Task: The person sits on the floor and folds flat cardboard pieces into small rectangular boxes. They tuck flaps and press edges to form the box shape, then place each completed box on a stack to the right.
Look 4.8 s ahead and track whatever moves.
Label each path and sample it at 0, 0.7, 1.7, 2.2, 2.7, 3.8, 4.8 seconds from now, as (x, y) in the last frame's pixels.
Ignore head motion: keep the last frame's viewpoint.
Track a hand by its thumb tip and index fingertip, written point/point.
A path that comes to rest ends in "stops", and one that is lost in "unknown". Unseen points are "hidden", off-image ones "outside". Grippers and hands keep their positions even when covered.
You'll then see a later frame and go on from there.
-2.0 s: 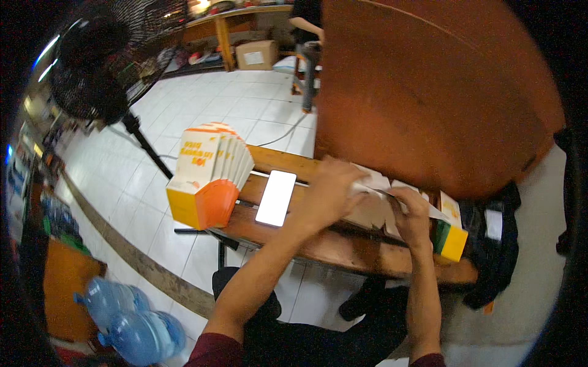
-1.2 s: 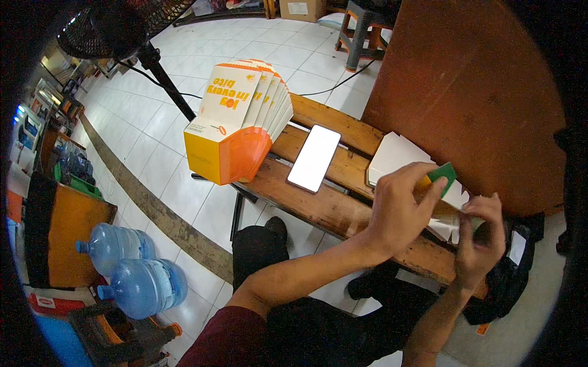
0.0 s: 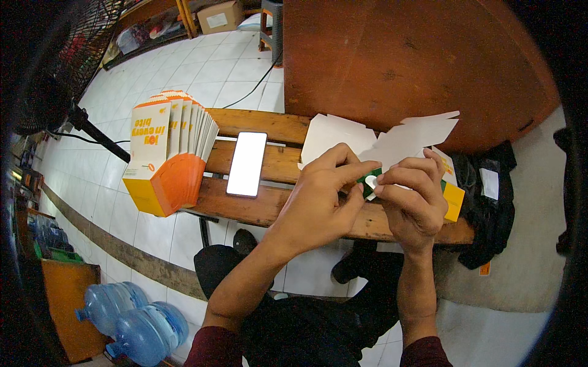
orange, yellow and green cardboard food box: (400, 151) (372, 157) (343, 154) (356, 222) (353, 233) (330, 205) (320, 197)
left hand: (357, 190)/(376, 165) (347, 200)/(373, 175) (357, 188)/(340, 134) (378, 201)/(352, 169) (357, 187)/(353, 180) (355, 199)/(359, 186) (355, 190)/(351, 180)
right hand: (377, 194)/(379, 190) (373, 195)/(373, 185) (372, 211)/(393, 184) (376, 204)/(381, 191) (380, 204)/(382, 200) (367, 203)/(366, 202) (357, 218)/(358, 198)

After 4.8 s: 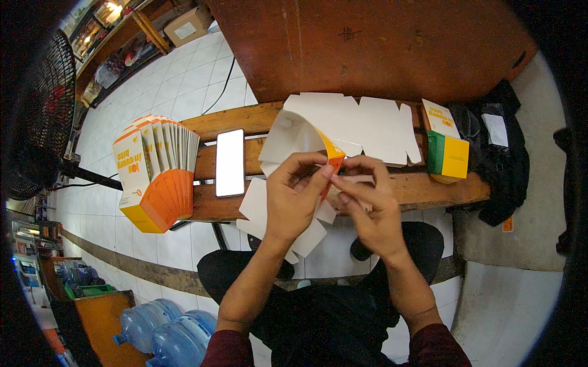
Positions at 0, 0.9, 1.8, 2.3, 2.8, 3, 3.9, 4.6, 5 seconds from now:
orange, yellow and green cardboard food box: (294, 183) (313, 168) (315, 168) (312, 179) (309, 189) (307, 188) (347, 172) (308, 158) (261, 175)
left hand: (329, 168)/(325, 157) (337, 194)/(345, 158) (314, 193)/(308, 190) (313, 203)/(308, 200) (314, 217)/(316, 211) (316, 217)/(316, 211) (353, 234)/(350, 231) (323, 160)/(325, 141) (325, 170)/(310, 155)
right hand: (340, 197)/(335, 176) (362, 182)/(355, 158) (349, 181)/(347, 172) (349, 213)/(337, 208) (334, 219)/(332, 221) (331, 217)/(330, 219) (422, 131)/(395, 148) (369, 172)/(361, 157) (356, 170)/(359, 155)

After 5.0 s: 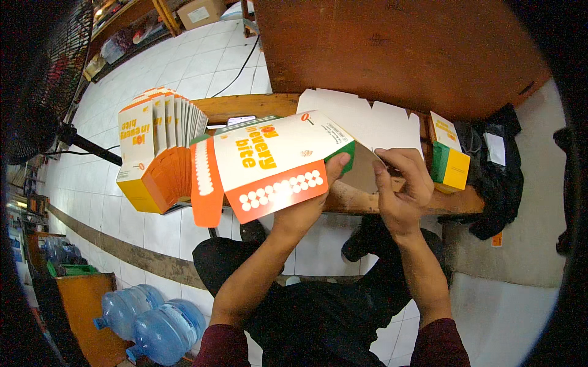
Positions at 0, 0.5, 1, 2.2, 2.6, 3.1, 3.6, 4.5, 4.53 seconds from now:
orange, yellow and green cardboard food box: (280, 161) (310, 154) (308, 145) (351, 144) (355, 150) (342, 168) (350, 177) (336, 163) (336, 163)
left hand: (346, 163)/(330, 148) (344, 164)/(330, 147) (360, 165)/(343, 149) (355, 173)/(351, 152) (348, 168)/(328, 137) (331, 173)/(330, 138) (331, 162)/(325, 125) (332, 152)/(334, 139) (330, 152)/(333, 139)
right hand: (374, 167)/(379, 152) (381, 160)/(384, 158) (368, 161)/(374, 160) (368, 170)/(395, 114) (385, 157)/(380, 141) (354, 175)/(365, 134) (346, 186)/(361, 133) (370, 172)/(369, 164) (371, 172)/(370, 165)

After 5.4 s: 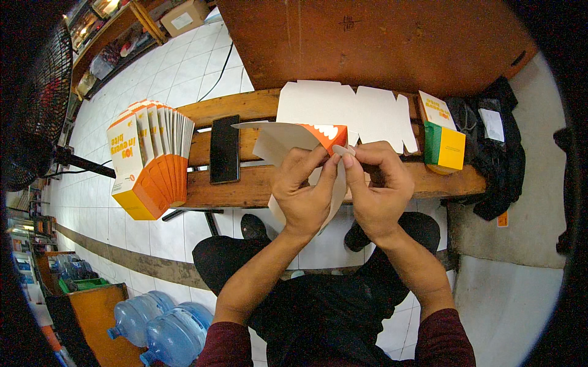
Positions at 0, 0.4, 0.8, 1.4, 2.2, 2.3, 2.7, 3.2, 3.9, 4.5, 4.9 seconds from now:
orange, yellow and green cardboard food box: (308, 151) (286, 159) (309, 139) (365, 165) (290, 150) (279, 133) (251, 139) (263, 138) (284, 177) (329, 216) (323, 203)
left hand: (334, 159)/(329, 143) (330, 161)/(325, 146) (313, 158)/(309, 140) (278, 164)/(299, 168) (314, 148)/(305, 135) (322, 158)/(319, 139) (318, 176)/(328, 154) (320, 182)/(329, 162) (336, 155)/(314, 124) (311, 143)/(321, 161) (299, 135)/(316, 153)
right hand: (343, 157)/(348, 153) (336, 161)/(342, 155) (344, 175)/(328, 148) (380, 141)/(369, 124) (344, 165)/(342, 155) (345, 164)/(341, 157) (337, 175)/(335, 173) (337, 178)/(334, 174) (337, 162)/(343, 140) (346, 142)/(348, 160) (357, 139)/(346, 147)

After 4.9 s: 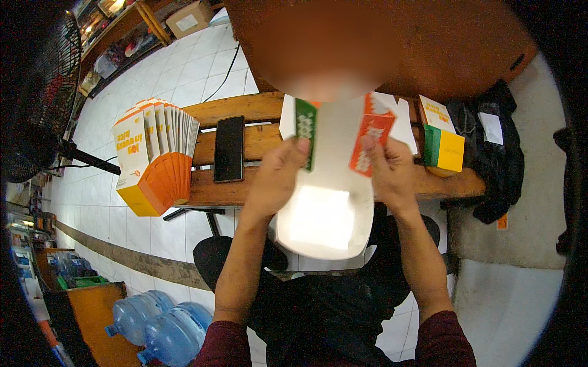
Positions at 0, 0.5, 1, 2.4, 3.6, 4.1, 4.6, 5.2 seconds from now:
orange, yellow and green cardboard food box: (331, 179) (337, 143) (329, 161) (437, 125) (439, 131) stops
orange, yellow and green cardboard food box: (340, 109) (340, 109) (340, 109) (340, 109) (304, 118) (239, 100) (305, 115) (241, 106)
left hand: (304, 134)/(319, 152) (317, 140)/(319, 147) (290, 146)/(295, 128) (318, 157)/(323, 140) (291, 142)/(295, 126) (305, 145)/(301, 138) (298, 137)/(290, 130) (321, 166)/(324, 143)
right hand: (359, 139)/(348, 148) (372, 129)/(359, 130) (365, 190)/(335, 173) (429, 147)/(458, 131) (347, 115)/(347, 111) (349, 131)/(350, 118) (336, 162)/(333, 158) (338, 159)/(335, 149)

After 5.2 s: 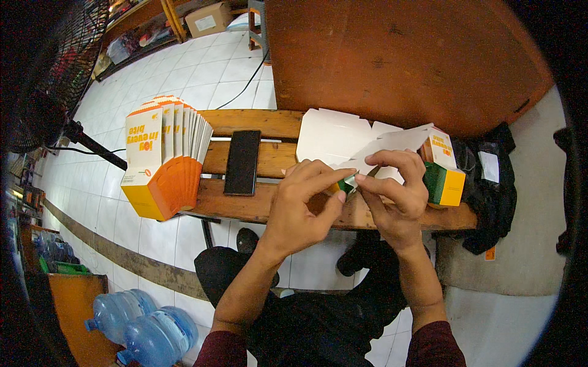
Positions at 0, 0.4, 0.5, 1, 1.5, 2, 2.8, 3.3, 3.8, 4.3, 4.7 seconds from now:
orange, yellow and green cardboard food box: (372, 161) (364, 160) (359, 160) (362, 160) (374, 153) (381, 220) (366, 215) (355, 209) (358, 206) (344, 195) (347, 177)
left hand: (343, 194)/(349, 174) (350, 198)/(349, 179) (350, 201)/(351, 183) (349, 201)/(355, 187) (326, 183)/(324, 168) (337, 183)/(334, 175) (334, 183)/(335, 171) (346, 186)/(347, 174) (348, 186)/(347, 171) (348, 189)/(349, 172) (372, 230)/(387, 219)
right hand: (359, 189)/(359, 180) (361, 193)/(361, 185) (360, 195)/(362, 187) (360, 194)/(359, 169) (356, 196)/(375, 166) (382, 195)/(385, 186) (369, 189)/(368, 189) (359, 186)/(358, 185) (357, 187)/(357, 188) (350, 199)/(349, 183) (392, 178)/(389, 163)

